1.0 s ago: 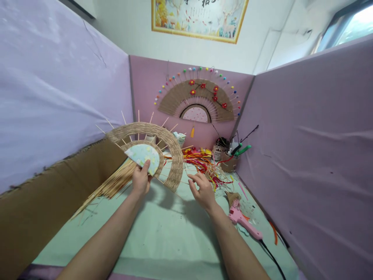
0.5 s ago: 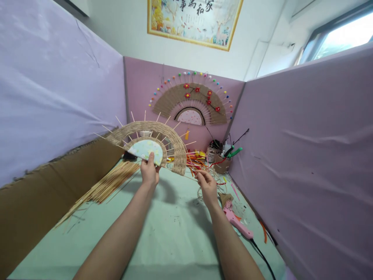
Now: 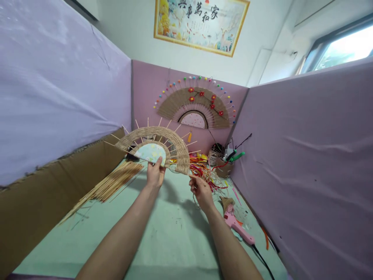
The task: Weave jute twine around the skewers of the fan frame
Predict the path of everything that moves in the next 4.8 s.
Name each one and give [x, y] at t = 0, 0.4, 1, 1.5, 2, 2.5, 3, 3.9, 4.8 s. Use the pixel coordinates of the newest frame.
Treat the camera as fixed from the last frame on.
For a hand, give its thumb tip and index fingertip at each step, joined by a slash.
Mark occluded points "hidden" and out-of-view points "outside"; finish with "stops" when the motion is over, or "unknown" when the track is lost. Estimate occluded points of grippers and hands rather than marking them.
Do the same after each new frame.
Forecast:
woven fan frame with skewers: [153, 148] [151, 147] [154, 151] [159, 157] [166, 159] [154, 161] [155, 163] [165, 169] [160, 167]
jute twine strand: [192, 183] [184, 186] [191, 185] [187, 190] [192, 190] [189, 191] [197, 181] [192, 182] [196, 181]
left hand: [162, 156]/[156, 153] [163, 159]/[156, 155] [162, 162]/[157, 158] [159, 163]/[159, 160] [166, 165]/[164, 161] [153, 168]/[153, 163] [153, 168]/[152, 163] [158, 172]/[161, 170] [152, 169]/[158, 169]
right hand: [197, 178]/[190, 176] [185, 187]/[182, 187] [192, 183]/[190, 185] [189, 187]/[186, 190] [190, 182]/[190, 187] [191, 188]/[192, 190] [202, 179]/[201, 177] [194, 182]/[194, 179] [200, 179]/[200, 176]

